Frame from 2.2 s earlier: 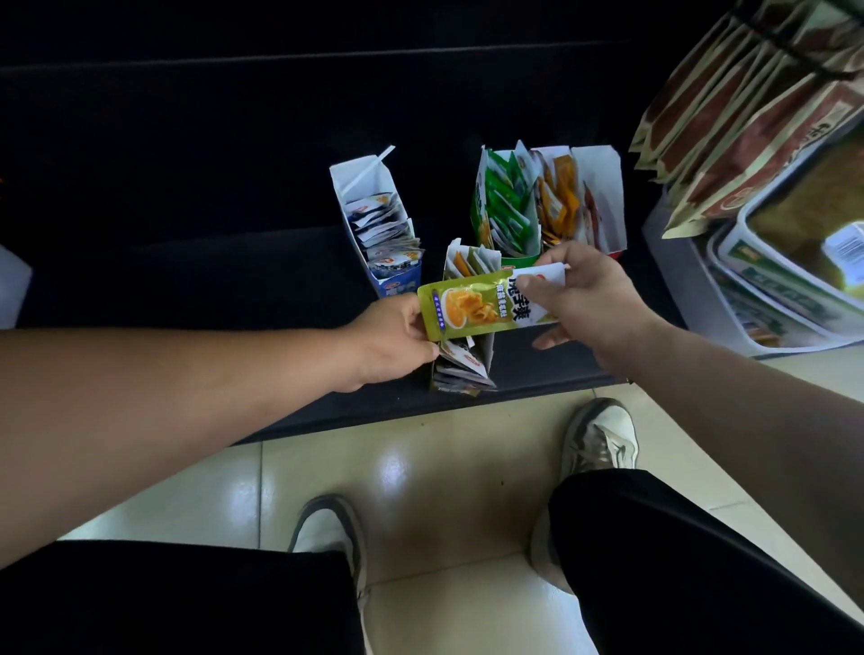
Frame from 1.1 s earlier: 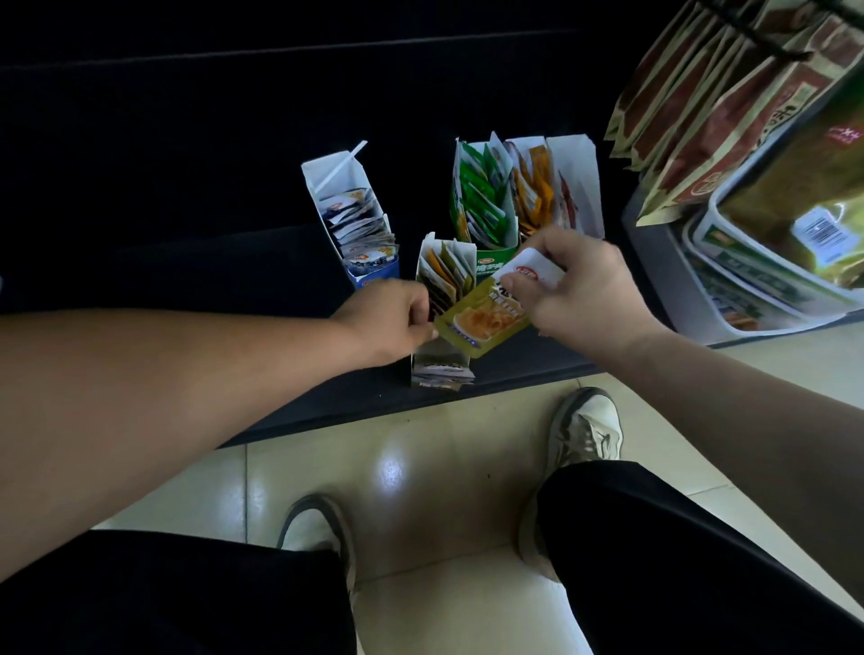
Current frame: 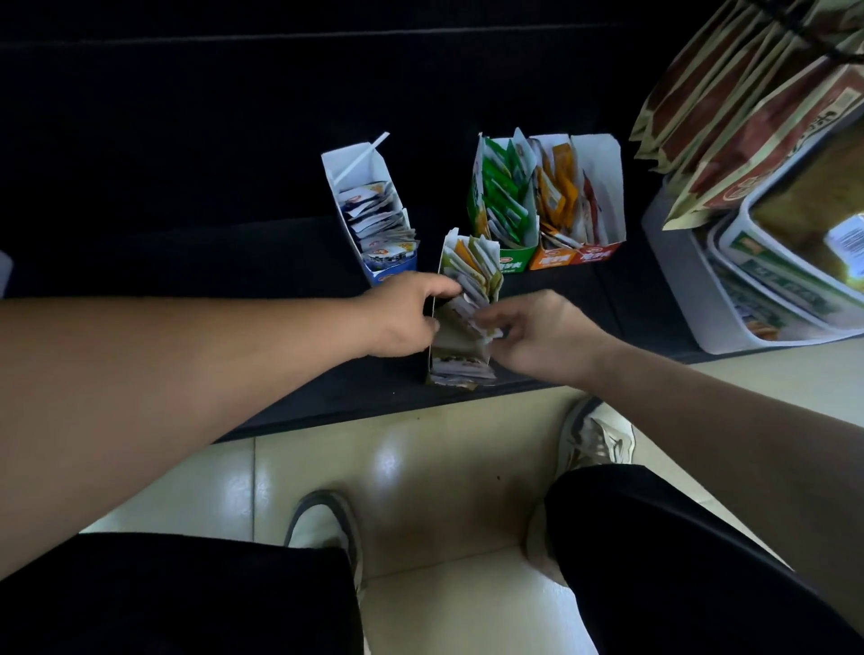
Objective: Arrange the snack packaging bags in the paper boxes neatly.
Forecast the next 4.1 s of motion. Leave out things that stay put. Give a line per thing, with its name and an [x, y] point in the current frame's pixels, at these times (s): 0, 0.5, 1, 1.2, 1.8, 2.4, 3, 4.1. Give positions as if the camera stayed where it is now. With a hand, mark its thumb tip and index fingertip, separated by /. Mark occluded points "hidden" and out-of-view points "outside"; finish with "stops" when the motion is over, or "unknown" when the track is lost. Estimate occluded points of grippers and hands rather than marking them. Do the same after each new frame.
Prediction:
yellow-green snack packet: hidden [486, 320] [465, 311] [462, 310] [464, 310] [461, 306] [478, 304] [468, 320]
left hand: [435, 326]/[457, 285] [484, 323]/[474, 311] [458, 277]/[451, 264] [450, 287]/[448, 289] [449, 300]/[439, 293] [440, 279]/[450, 263] [414, 298]/[452, 277] [480, 297]/[478, 305]
right hand: [493, 344]/[474, 312] [516, 321]/[492, 302] [493, 304]/[512, 286] [492, 304]/[495, 296] [510, 316]/[489, 280] [496, 327]/[478, 287] [505, 290]/[490, 289] [493, 280]/[490, 293]

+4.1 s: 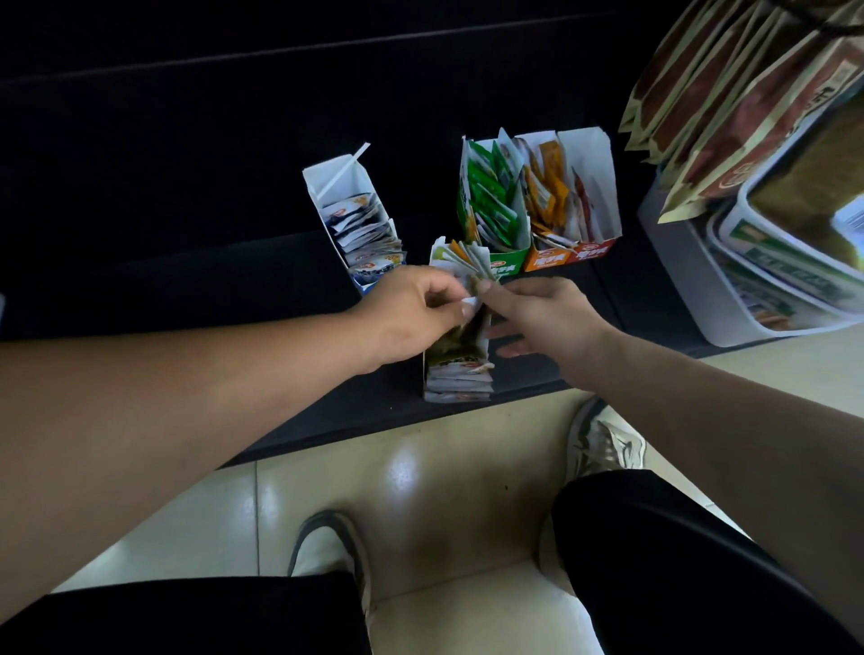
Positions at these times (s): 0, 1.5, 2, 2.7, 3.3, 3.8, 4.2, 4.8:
yellow-green snack packet: hidden [457, 314] [455, 348] hidden hidden hidden hidden hidden
yellow-green snack packet: hidden hidden [458, 291] [461, 302] [469, 303] [478, 317] [476, 283] hidden
left hand: [470, 307]/[469, 315] [444, 280]/[442, 290] [430, 335]/[453, 337] [453, 306]/[458, 278] [467, 302]/[464, 308] [432, 329]/[446, 305] [424, 307]/[467, 270] [446, 302]/[454, 277]
right hand: [481, 288]/[480, 302] [500, 321]/[478, 298] [504, 300]/[489, 290] [490, 299]/[486, 289] [485, 281]/[481, 311] [490, 314]/[492, 302] [489, 295]/[491, 270] [495, 316]/[476, 283]

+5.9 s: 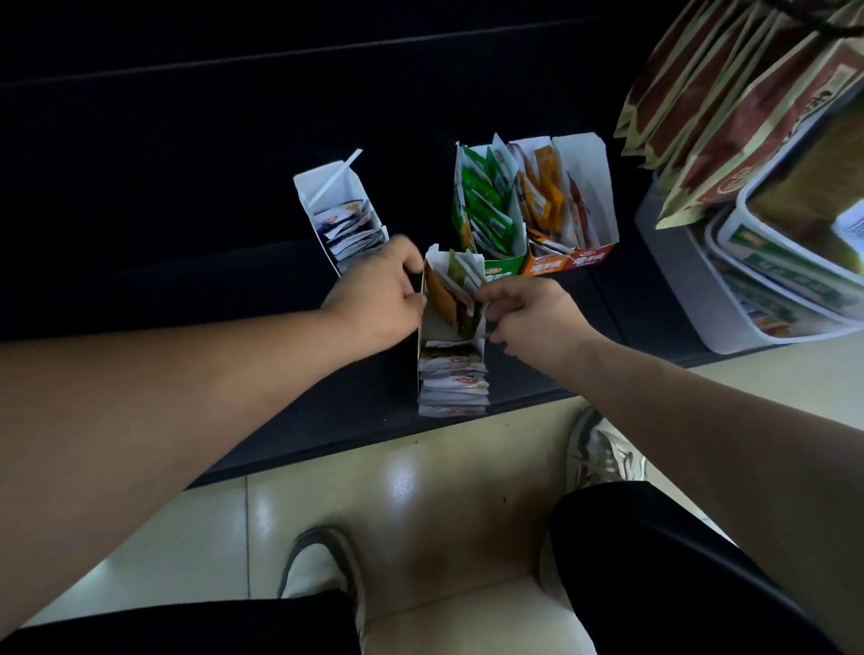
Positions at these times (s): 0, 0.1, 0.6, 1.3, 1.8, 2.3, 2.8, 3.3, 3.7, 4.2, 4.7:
orange snack packet: [444, 297] [444, 298] [463, 297] [448, 299] [463, 306] [498, 252] [637, 156] [548, 174] stops
left hand: [422, 294]/[420, 272] [426, 297]/[429, 268] [449, 277]/[453, 279] [441, 314]/[446, 273] [445, 302]/[434, 303] [445, 288]/[433, 288] [462, 299]/[469, 280] [437, 287]/[449, 270] [446, 287]/[440, 283] [449, 280]/[441, 282] [450, 309]/[462, 293]
right hand: [501, 319]/[475, 298] [507, 321]/[476, 296] [484, 314]/[470, 294] [496, 329]/[474, 296] [489, 326]/[485, 312] [512, 254]/[504, 275] [638, 188]/[638, 226] [577, 243]/[575, 229] [474, 296]/[486, 304] [494, 289]/[494, 301] [500, 287]/[498, 299]

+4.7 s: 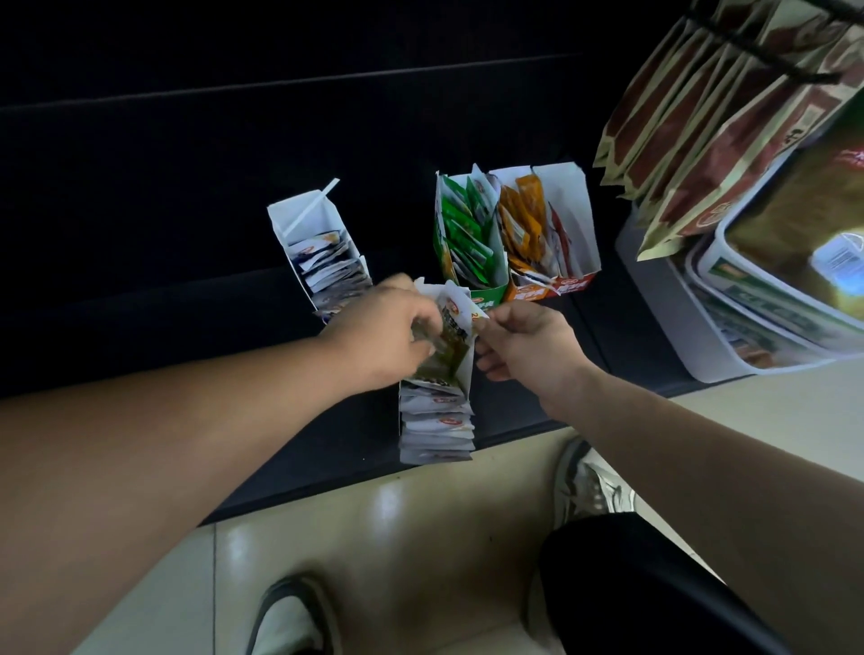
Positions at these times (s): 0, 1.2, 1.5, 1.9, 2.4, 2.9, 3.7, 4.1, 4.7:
olive-brown paper snack box: [437, 375] [437, 375] [437, 375] [437, 375] [437, 375] [437, 375] [423, 353] [401, 294] [399, 289]
yellow-green snack packet: [452, 338] [382, 300] [416, 306] [457, 312] [427, 367] hidden hidden hidden hidden
left hand: [430, 345]/[442, 328] [354, 338]/[353, 315] [389, 345]/[384, 326] [380, 393]/[388, 350] [389, 468]/[386, 387] [433, 408]/[406, 398] [398, 396]/[409, 400] [365, 333]/[371, 341] [338, 319]/[326, 255]
right hand: [481, 321]/[480, 334] [486, 356]/[452, 325] [435, 301]/[448, 312] [472, 311]/[476, 304] [497, 371]/[477, 322] [450, 403]/[434, 365] [435, 320]/[442, 350] [433, 333]/[436, 318] [381, 318]/[393, 271]

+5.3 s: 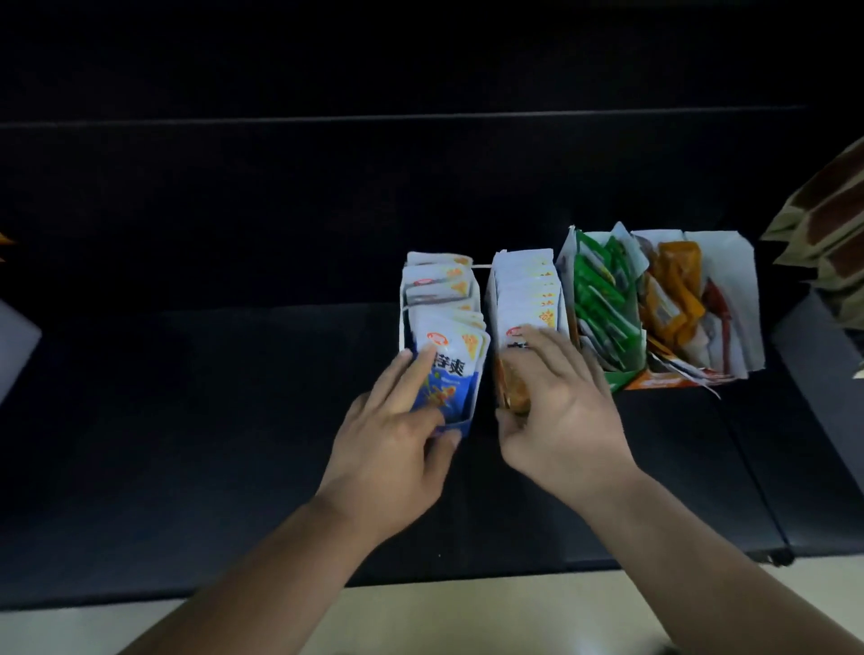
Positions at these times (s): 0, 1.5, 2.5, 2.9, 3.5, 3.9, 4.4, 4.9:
olive-brown paper snack box: [529, 338] [526, 344] [517, 334] [516, 345] [521, 326] [513, 312] [515, 295] [515, 295]
blue paper snack box: [444, 346] [439, 350] [440, 343] [439, 348] [451, 318] stops
bunch of blue snack packets: [445, 351] [438, 354] [442, 343] [441, 356] [460, 325] [455, 318] [483, 339] [483, 339]
left hand: [446, 430]/[441, 434] [418, 388]/[396, 329] [436, 377]/[416, 319] [451, 429]/[432, 360] [464, 391]/[449, 328] [459, 387]/[442, 323] [606, 428]/[611, 375] [559, 399]/[571, 373]
right hand: [505, 413]/[501, 359] [542, 380]/[542, 336] [480, 397]/[471, 338] [491, 428]/[491, 398] [556, 428]/[532, 409] [523, 398]/[507, 377] [634, 407]/[616, 365] [594, 402]/[580, 362]

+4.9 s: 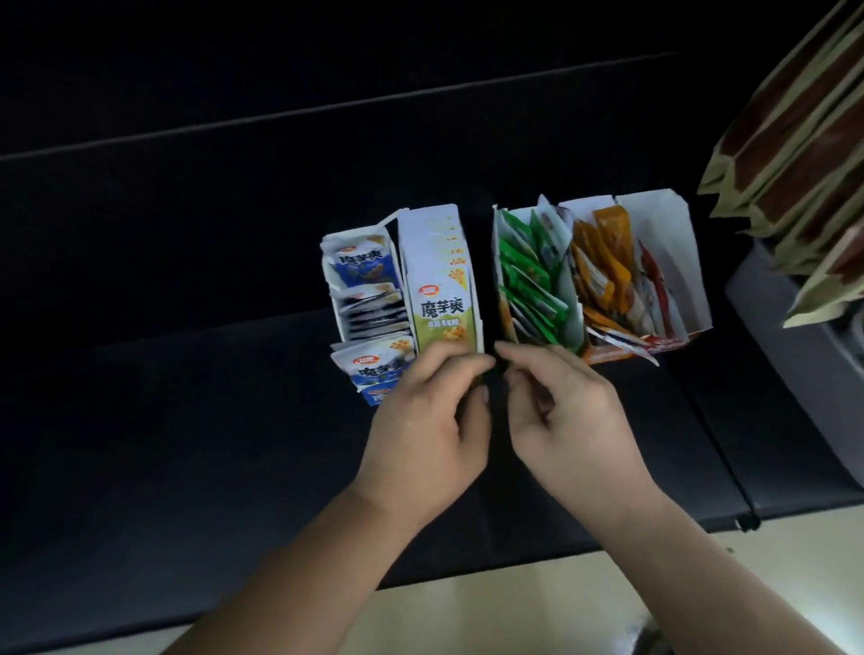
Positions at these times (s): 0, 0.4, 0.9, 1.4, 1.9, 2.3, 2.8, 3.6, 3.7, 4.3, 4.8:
blue paper snack box: [369, 316] [369, 316] [369, 316] [369, 316] [377, 331] [371, 334] [376, 331] [373, 308] stops
green paper snack box: [537, 280] [537, 280] [537, 280] [537, 280] [537, 280] [537, 280] [537, 280] [537, 280] [537, 280] [540, 287] [538, 391]
bunch of blue snack packets: [374, 342] [364, 350] [355, 337] [369, 334] [376, 330] [369, 339] [372, 340] [375, 316] stops
bunch of green snack packets: [537, 275] [537, 275] [537, 275] [537, 275] [537, 275] [537, 275] [537, 275] [537, 275] [537, 275] [545, 279] [545, 377]
left hand: [479, 387]/[489, 358] [373, 377]/[375, 347] [364, 347]/[366, 299] [364, 323]/[363, 319] [355, 280]/[357, 280] [344, 295]/[330, 262] [327, 281]/[327, 237] [383, 381]/[359, 344] [381, 381]/[360, 342] [554, 377]/[552, 338] [546, 497]/[541, 475]
right hand: [518, 385]/[498, 345] [391, 365]/[391, 323] [364, 372]/[368, 358] [394, 380]/[385, 356] [399, 328]/[393, 301] [392, 343]/[402, 282] [387, 329]/[391, 262] [464, 366]/[449, 340] [485, 372]/[471, 350] [599, 383]/[579, 316] [561, 405]/[584, 389]

